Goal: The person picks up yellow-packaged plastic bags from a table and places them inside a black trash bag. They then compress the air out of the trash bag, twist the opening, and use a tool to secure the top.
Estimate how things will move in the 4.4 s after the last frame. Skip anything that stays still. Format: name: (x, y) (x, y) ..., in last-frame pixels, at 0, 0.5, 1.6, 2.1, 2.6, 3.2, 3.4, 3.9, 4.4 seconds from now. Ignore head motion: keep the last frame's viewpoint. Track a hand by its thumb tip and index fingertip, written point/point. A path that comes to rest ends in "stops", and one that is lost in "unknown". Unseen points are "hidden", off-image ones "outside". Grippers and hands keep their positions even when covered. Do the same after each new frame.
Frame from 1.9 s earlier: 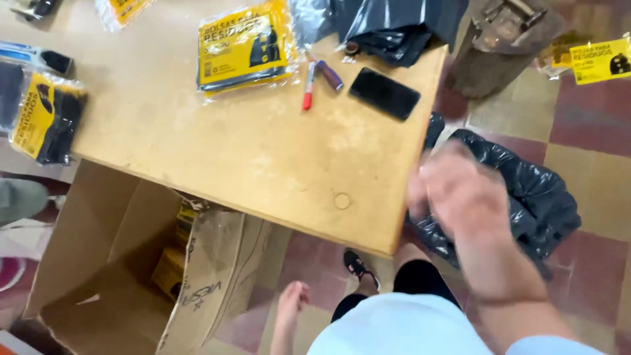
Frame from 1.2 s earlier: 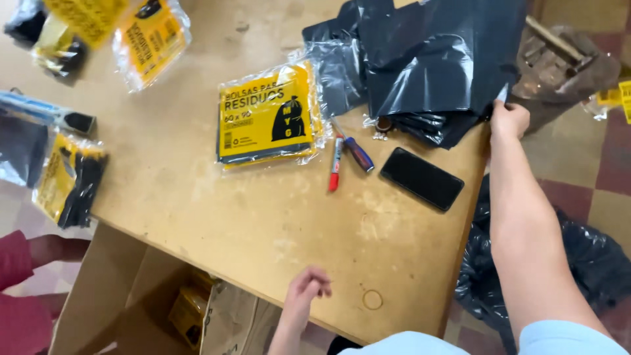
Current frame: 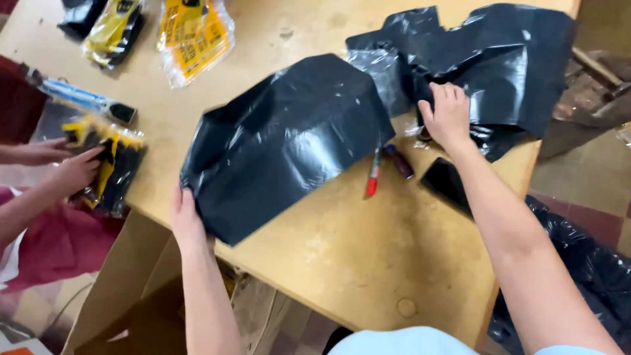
black trash bag: (281, 143) (250, 225) (194, 251) (227, 241) (176, 271) (188, 299) (206, 326) (305, 310) (345, 278)
left hand: (187, 188)/(180, 179) (194, 281)/(195, 272) (247, 244)/(246, 246) (174, 257)/(171, 246) (171, 242)/(161, 243) (218, 319)/(225, 295) (102, 276)/(132, 264) (214, 231)/(221, 222) (261, 273)/(264, 287)
right hand: (421, 101)/(431, 84) (317, 193)/(334, 187) (256, 254)/(263, 250) (374, 182)/(372, 184) (213, 284)/(218, 235) outside/(269, 349) outside/(336, 344) (454, 351)/(451, 298) (415, 296)/(443, 308)

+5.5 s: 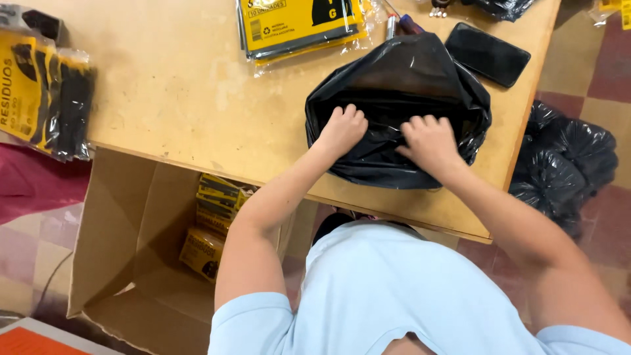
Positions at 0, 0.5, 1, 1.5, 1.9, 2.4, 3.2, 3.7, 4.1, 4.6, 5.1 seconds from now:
black trash bag: (397, 110) (432, 121) (442, 120) stops
bunch of yellow bag packs: (301, 18) (301, 18) outside outside outside outside (224, 72) (256, 116) stops
bunch of yellow bag packs: hidden hidden hidden hidden hidden hidden outside outside outside outside (217, 17)
left hand: (361, 125)/(357, 126) (308, 70)/(305, 71) (264, 24)/(250, 25) (261, 12)/(258, 10) (262, 6)/(261, 7) (264, 3)/(259, 6) (197, 91)/(190, 81) (232, 121)/(233, 124) (261, 36)/(251, 26) (257, 8)/(255, 11) (171, 35)/(182, 28)
right hand: (402, 152)/(410, 133) (429, 148)/(451, 130) (325, 25)/outside (349, 15)/outside (354, 15)/outside (348, 20)/(366, 6) (301, 86)/(309, 85) (322, 135)/(325, 134) (298, 49)/(299, 19) (286, 67)/(288, 39) (288, 31)/(281, 29)

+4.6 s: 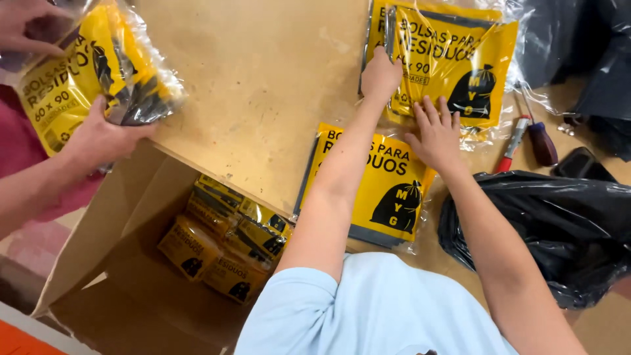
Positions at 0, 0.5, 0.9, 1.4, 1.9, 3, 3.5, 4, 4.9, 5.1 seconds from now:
bunch of yellow bag packs: (449, 67) (436, 118) (382, 194) (380, 196) (388, 192) hidden hidden hidden hidden hidden
bunch of yellow bag packs: hidden (406, 92) (406, 92) (406, 92) (442, 58) (370, 210) (375, 236) (359, 301) hidden hidden
large cardboard box: (168, 256) (168, 256) (168, 256) (168, 256) (168, 256) (168, 256) (168, 256) (196, 288) (189, 262) (191, 265)
left hand: (396, 58)/(386, 55) (403, 143)/(400, 124) (318, 184)/(313, 168) (334, 174)/(322, 151) (393, 52)/(394, 57) (332, 181)/(310, 167) (341, 217)/(328, 207) (327, 285)/(309, 273) outside outside
right hand: (404, 132)/(415, 102) (450, 117)/(431, 103) (454, 191)/(437, 187) (432, 199)/(449, 186) (435, 154)/(445, 140) (417, 220)/(439, 205) (435, 215)/(422, 213) (412, 267)/(431, 254) (215, 319)/(217, 299) (202, 306)/(213, 283)

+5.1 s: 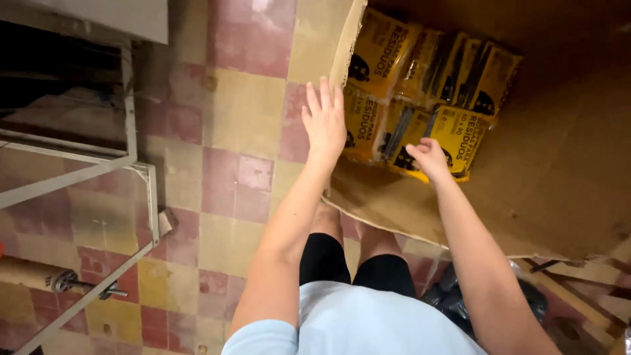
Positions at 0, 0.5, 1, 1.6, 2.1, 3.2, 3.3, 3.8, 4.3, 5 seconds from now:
bunch of yellow bag packs: (380, 51) (380, 51) (397, 50) (391, 31) (385, 39) outside outside outside outside outside
large cardboard box: (473, 118) (432, 92) (399, 51) (404, 57) (404, 55) (478, 99) stops
left hand: (337, 118)/(335, 90) (325, 109)/(338, 76) (329, 93)/(321, 77) (333, 91)/(322, 77) (322, 77)/(335, 71) (472, 190)/(486, 179) (506, 244)/(513, 229) outside outside outside
right hand: (407, 145)/(423, 141) (383, 84)/(401, 88) (380, 79)/(381, 77) (376, 58)/(376, 61) (389, 70)/(378, 76) outside outside outside outside outside

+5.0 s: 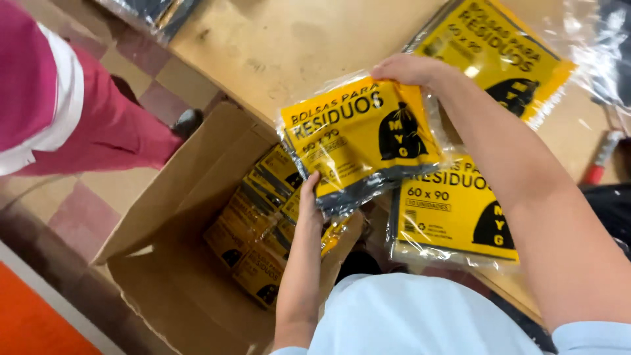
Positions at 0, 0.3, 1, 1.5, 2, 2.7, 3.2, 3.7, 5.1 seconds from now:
bunch of yellow bag packs: (360, 136) (364, 124) (361, 124) (356, 128) (386, 116) (376, 126) (435, 115) (522, 207) (493, 228)
left hand: (320, 172)/(324, 173) (327, 160)/(307, 163) (319, 152)/(320, 158) (325, 139)/(308, 135) (355, 132)/(350, 127) (339, 133)/(319, 129) (405, 148)/(411, 140) (421, 197)/(437, 198) (435, 219)/(422, 203)
right hand: (371, 75)/(377, 89) (373, 64)/(384, 52) (384, 116)/(398, 83) (388, 113)/(402, 84) (417, 106)/(426, 109) (427, 102)/(432, 97) (442, 116)/(442, 115) outside/(624, 188) (551, 244)/(551, 256)

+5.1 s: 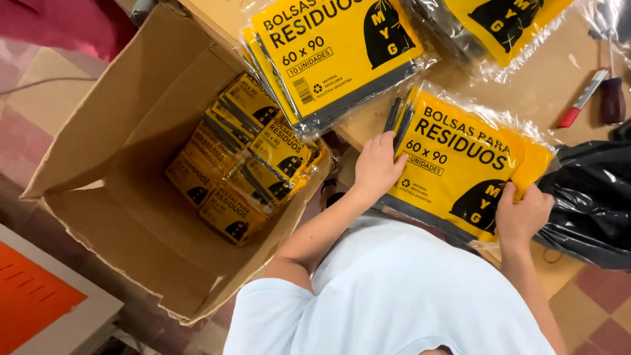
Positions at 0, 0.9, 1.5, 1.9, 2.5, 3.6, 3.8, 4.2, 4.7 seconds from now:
bunch of yellow bag packs: (463, 166) (468, 166) (481, 155) (480, 155) (471, 157) (461, 166) stops
left hand: (406, 155)/(395, 137) (412, 151)/(401, 136) (407, 142)/(400, 130) (426, 152)/(415, 145) (421, 150)/(405, 136) (409, 157)/(396, 142) (410, 159)/(395, 138) (414, 162)/(402, 141) (414, 156)/(408, 139)
right hand: (515, 184)/(512, 195) (500, 186)/(505, 183) (536, 175)/(535, 179) (528, 174)/(524, 172) (503, 177)/(516, 174) (486, 189)/(502, 178) stops

